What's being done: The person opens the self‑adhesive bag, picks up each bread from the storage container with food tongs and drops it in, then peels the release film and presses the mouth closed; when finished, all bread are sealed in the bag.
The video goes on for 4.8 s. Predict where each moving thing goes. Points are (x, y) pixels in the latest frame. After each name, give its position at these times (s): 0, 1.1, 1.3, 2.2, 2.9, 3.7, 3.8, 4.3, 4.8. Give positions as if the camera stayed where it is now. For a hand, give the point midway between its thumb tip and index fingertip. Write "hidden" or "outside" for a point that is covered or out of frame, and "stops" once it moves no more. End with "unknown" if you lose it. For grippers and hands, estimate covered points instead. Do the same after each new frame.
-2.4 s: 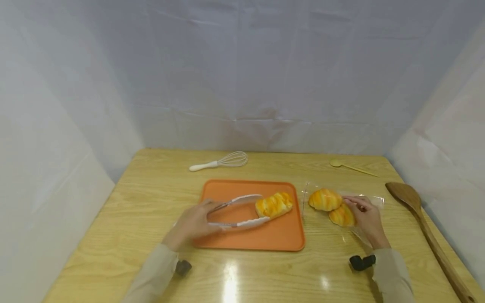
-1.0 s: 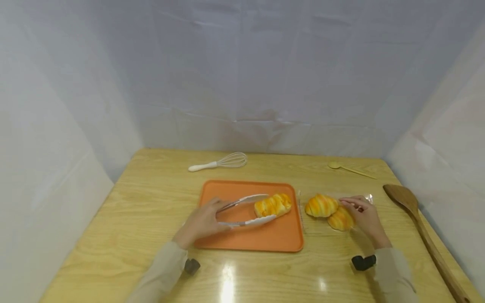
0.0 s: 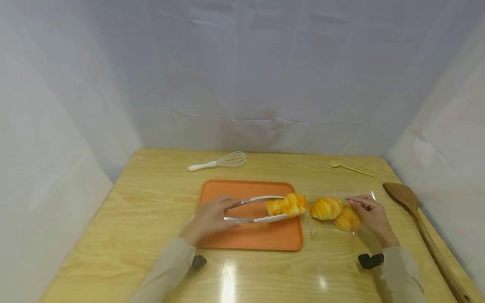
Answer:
white-tipped metal food tongs: (250, 211) (265, 209) (266, 209) (268, 210) (263, 208) (264, 208) (264, 208) (264, 208) (270, 208)
long ridged bread loaf: (286, 205) (307, 211) (308, 211) (310, 212) (305, 210) (305, 210) (305, 210) (305, 210) (310, 212)
left hand: (236, 212) (256, 210) (256, 209) (258, 207) (255, 206) (254, 205) (255, 206) (254, 205) (259, 206)

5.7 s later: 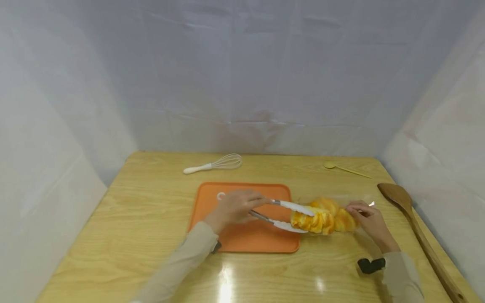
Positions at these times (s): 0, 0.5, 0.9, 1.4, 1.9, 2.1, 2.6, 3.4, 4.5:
long ridged bread loaf: (312, 221) (322, 217) (320, 218) (318, 218) (318, 217) (317, 217) (318, 217) (320, 213) (321, 212)
golden croissant: (324, 206) (321, 202) (320, 202) (318, 202) (318, 201) stops

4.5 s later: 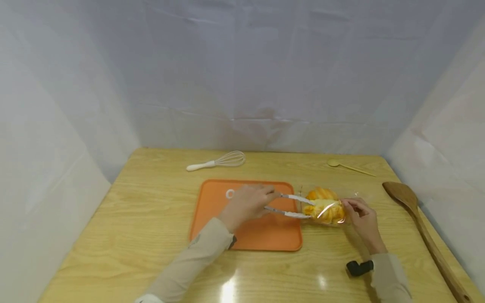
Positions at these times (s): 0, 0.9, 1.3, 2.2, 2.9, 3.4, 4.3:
white-tipped metal food tongs: (276, 203) (272, 208) (268, 209) (171, 198) (136, 211) (140, 215) (138, 217)
left hand: (268, 203) (264, 206) (260, 207) (166, 198) (130, 212) (137, 213) (263, 230)
right hand: (333, 201) (334, 201) (335, 201) (334, 201) (334, 203) (334, 202) (309, 172)

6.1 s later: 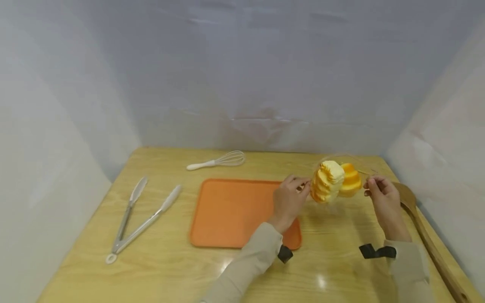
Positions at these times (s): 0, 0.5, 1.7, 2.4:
clear plastic self-adhesive bag: (337, 187) (336, 202) (334, 197) (333, 199)
long ridged bread loaf: (328, 181) (326, 197) (330, 189) (324, 191)
golden croissant: (349, 178) (346, 195) stops
golden croissant: (346, 191) hidden hidden (334, 213)
left hand: (303, 181) (305, 191) (311, 182) (302, 184)
right hand: (356, 178) (350, 193) (353, 178) (357, 184)

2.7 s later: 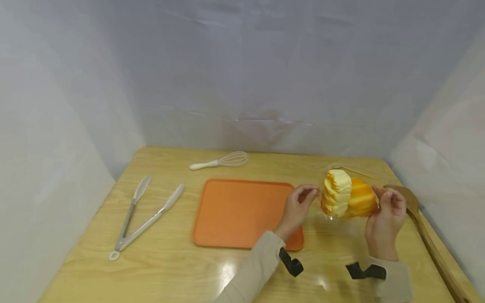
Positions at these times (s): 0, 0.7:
long ridged bread loaf: (336, 193) (348, 190)
golden croissant: (361, 196) (372, 199)
left hand: (310, 190) (310, 200)
right hand: (378, 189) (390, 195)

